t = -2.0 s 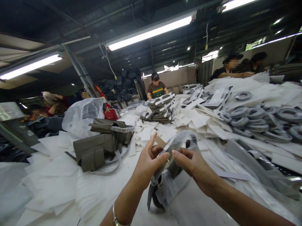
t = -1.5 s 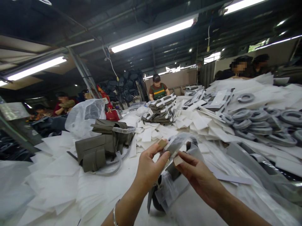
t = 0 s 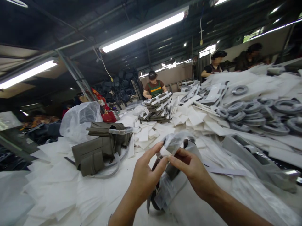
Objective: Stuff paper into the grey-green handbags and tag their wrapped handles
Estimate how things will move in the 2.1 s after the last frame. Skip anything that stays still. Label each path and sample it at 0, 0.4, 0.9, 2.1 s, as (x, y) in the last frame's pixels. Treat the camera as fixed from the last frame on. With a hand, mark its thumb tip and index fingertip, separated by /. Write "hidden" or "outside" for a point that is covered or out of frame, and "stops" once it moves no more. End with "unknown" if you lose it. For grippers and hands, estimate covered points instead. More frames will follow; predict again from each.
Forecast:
grey-green handbag with white padding: (171, 176) (177, 170) (175, 170) (169, 175)
left hand: (165, 158)/(163, 144) (165, 153)/(160, 146) (163, 151)/(156, 144) (166, 155)/(162, 146)
right hand: (170, 156)/(165, 151) (219, 152)/(216, 146) (295, 155)/(281, 163) (174, 165)/(171, 166)

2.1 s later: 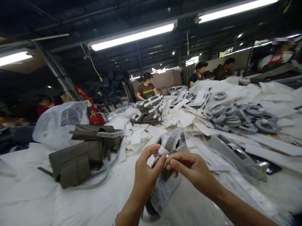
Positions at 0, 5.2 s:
grey-green handbag with white padding: (166, 176) (143, 103)
grey-green handbag with gold clasp: (92, 132) (127, 141)
left hand: (162, 155)/(157, 147) (91, 89)/(94, 99)

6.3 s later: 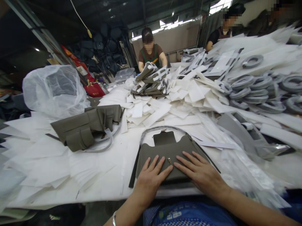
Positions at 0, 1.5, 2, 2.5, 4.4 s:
grey-green handbag with gold clasp: (169, 162) (167, 155) (162, 156) (158, 157) (167, 162)
thin translucent white sheet: hidden (95, 165) (89, 168) (87, 167) (158, 166)
left hand: (161, 178)/(172, 166) (171, 179)/(175, 168) unknown
right hand: (190, 172)/(174, 164) (111, 176)/(102, 163) (102, 170)/(98, 168) (104, 159)/(103, 159) (171, 172)/(167, 160)

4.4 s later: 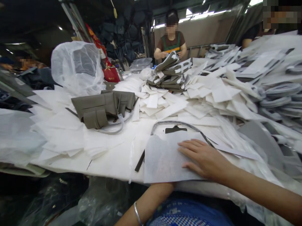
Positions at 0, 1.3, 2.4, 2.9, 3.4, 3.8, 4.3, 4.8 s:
grey-green handbag with gold clasp: (176, 157) (180, 156) (179, 156) (179, 156) (179, 156) (179, 156) (179, 151) (180, 152)
thin translucent white sheet: (172, 158) (179, 155) (181, 154) (181, 152) (182, 152) (180, 147) (179, 141) (178, 143)
left hand: (177, 167)/(182, 156) (184, 186)/(186, 178) (180, 166)/(180, 152) (179, 167)/(181, 153) (180, 174)/(181, 155) (171, 161)/(175, 154) (173, 143)/(170, 138) (169, 141)/(166, 145)
right hand: (184, 167)/(180, 155) (183, 168)/(176, 150) (188, 168)/(181, 161) (189, 168)/(182, 163) (190, 169)/(180, 155) (191, 166)/(183, 151) (189, 147)/(186, 139) (188, 144)/(192, 146)

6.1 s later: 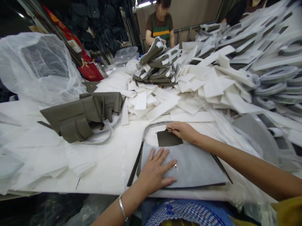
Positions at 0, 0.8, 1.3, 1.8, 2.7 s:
grey-green handbag with gold clasp: (178, 163) (174, 168) (174, 167) (175, 164) (177, 167)
thin translucent white sheet: (183, 165) (183, 177) (159, 163) (158, 161) (184, 176)
left hand: (174, 181)/(176, 161) (172, 182)/(172, 167) (168, 184)/(181, 182) (170, 183)/(181, 180) (167, 183)/(180, 179)
right hand: (172, 130)/(167, 128) (180, 171)/(171, 167) (175, 169)/(174, 169) (183, 157)/(181, 155) (197, 154)/(182, 146)

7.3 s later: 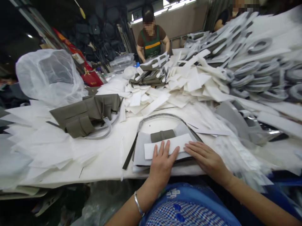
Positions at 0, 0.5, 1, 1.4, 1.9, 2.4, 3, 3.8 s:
grey-green handbag with gold clasp: (165, 149) (163, 152) (163, 149) (161, 145) (160, 139) (165, 136) stops
thin translucent white sheet: (142, 148) (143, 149) (142, 146) (139, 144) (139, 141) (142, 137) stops
white rectangular foam pad: (168, 147) (166, 147) (163, 145) (155, 139) (152, 135) (155, 133) stops
white stuffing paper roll: hidden hidden hidden (175, 145) (171, 140) (173, 138) stops
long narrow white paper strip: (212, 132) (212, 132) (212, 132) (212, 132) (200, 129) (279, 118) (287, 128) hidden
left hand: (172, 158)/(178, 147) (170, 158)/(178, 149) (170, 158)/(174, 148) (160, 150)/(161, 141) (158, 146)/(156, 136) stops
right hand: (195, 155)/(186, 149) (202, 159)/(204, 147) (195, 148)/(192, 139) (212, 140)/(205, 137) (208, 129)/(202, 128) outside (284, 134)/(276, 135) (270, 127)/(274, 122)

